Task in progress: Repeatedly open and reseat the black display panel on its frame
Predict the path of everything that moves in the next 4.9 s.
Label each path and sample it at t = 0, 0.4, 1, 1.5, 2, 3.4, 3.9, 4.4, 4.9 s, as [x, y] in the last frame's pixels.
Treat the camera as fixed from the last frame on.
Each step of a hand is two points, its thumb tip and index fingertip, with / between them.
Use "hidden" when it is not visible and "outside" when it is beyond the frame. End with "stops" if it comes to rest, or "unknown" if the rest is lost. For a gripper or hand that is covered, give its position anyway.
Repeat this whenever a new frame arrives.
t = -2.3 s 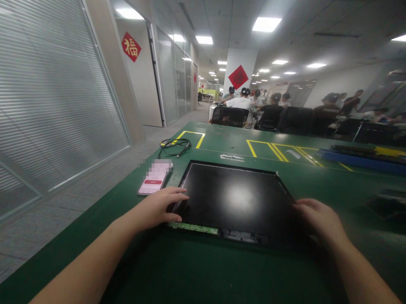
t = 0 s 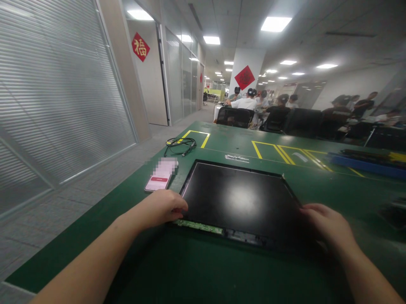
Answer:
left hand: [176, 214]/[182, 218] [176, 214]/[184, 217] [176, 214]/[183, 218] [178, 213]/[184, 218] [178, 213]/[183, 219] [183, 196]/[188, 183] [180, 195]/[190, 186] [186, 191]/[186, 181] [185, 188]/[186, 178]

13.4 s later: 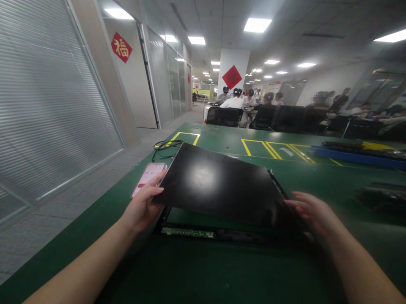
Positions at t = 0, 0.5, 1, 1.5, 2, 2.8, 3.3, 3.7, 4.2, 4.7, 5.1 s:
black display panel: [221, 183] [226, 188] [228, 192] [228, 193] [229, 193] [229, 193] [230, 192] [230, 196] stops
left hand: [167, 188]/[172, 170] [172, 194]/[176, 175] [173, 201]/[176, 183] [176, 199]/[176, 184] [182, 197]/[177, 185] [184, 198]/[177, 185] [184, 195]/[178, 183] [183, 201]/[178, 190] [179, 204]/[180, 194] [178, 205]/[180, 196] [178, 205]/[180, 197]
right hand: [292, 196]/[291, 193] [295, 197]/[297, 195] [295, 197]/[298, 197] [294, 198]/[295, 197] [292, 200]/[292, 201] stops

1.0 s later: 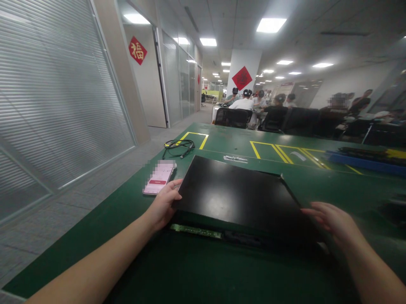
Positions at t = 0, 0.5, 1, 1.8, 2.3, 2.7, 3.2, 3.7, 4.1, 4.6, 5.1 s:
left hand: [183, 198]/[185, 181] [185, 197]/[186, 182] [191, 196]/[186, 183] [193, 197]/[186, 184] [193, 193]/[187, 181] [192, 200]/[187, 189] [187, 202]/[189, 192] [186, 203]/[188, 194] stops
right hand: [308, 205]/[310, 204] [306, 205]/[308, 205] [304, 207]/[304, 208] stops

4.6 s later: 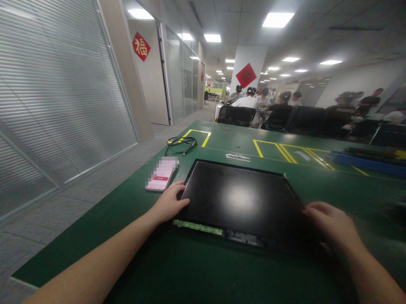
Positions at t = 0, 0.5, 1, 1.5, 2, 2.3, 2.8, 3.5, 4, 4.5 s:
left hand: [188, 200]/[189, 192] [189, 201]/[190, 193] [190, 200]/[189, 193] [190, 201]/[190, 194] [189, 198]/[190, 189] [188, 212]/[196, 200] [184, 218]/[192, 210] [184, 217]/[193, 212] [187, 201]/[192, 186] [183, 197]/[193, 191]
right hand: [305, 208]/[306, 211] [307, 209]/[306, 210] [306, 209]/[305, 210] [305, 209]/[304, 211] [306, 208]/[305, 212] [301, 206]/[297, 205] [295, 210]/[286, 205] [294, 210]/[287, 206] [304, 210]/[299, 207] [305, 216]/[297, 210]

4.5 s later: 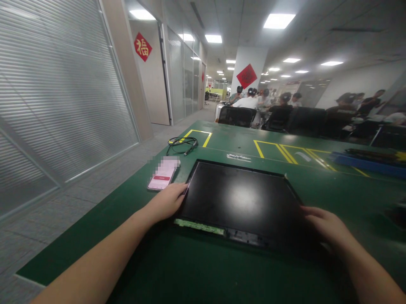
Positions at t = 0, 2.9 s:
black display panel: [242, 199] [242, 191]
left hand: [185, 196]/[195, 191] [199, 189]/[196, 179]

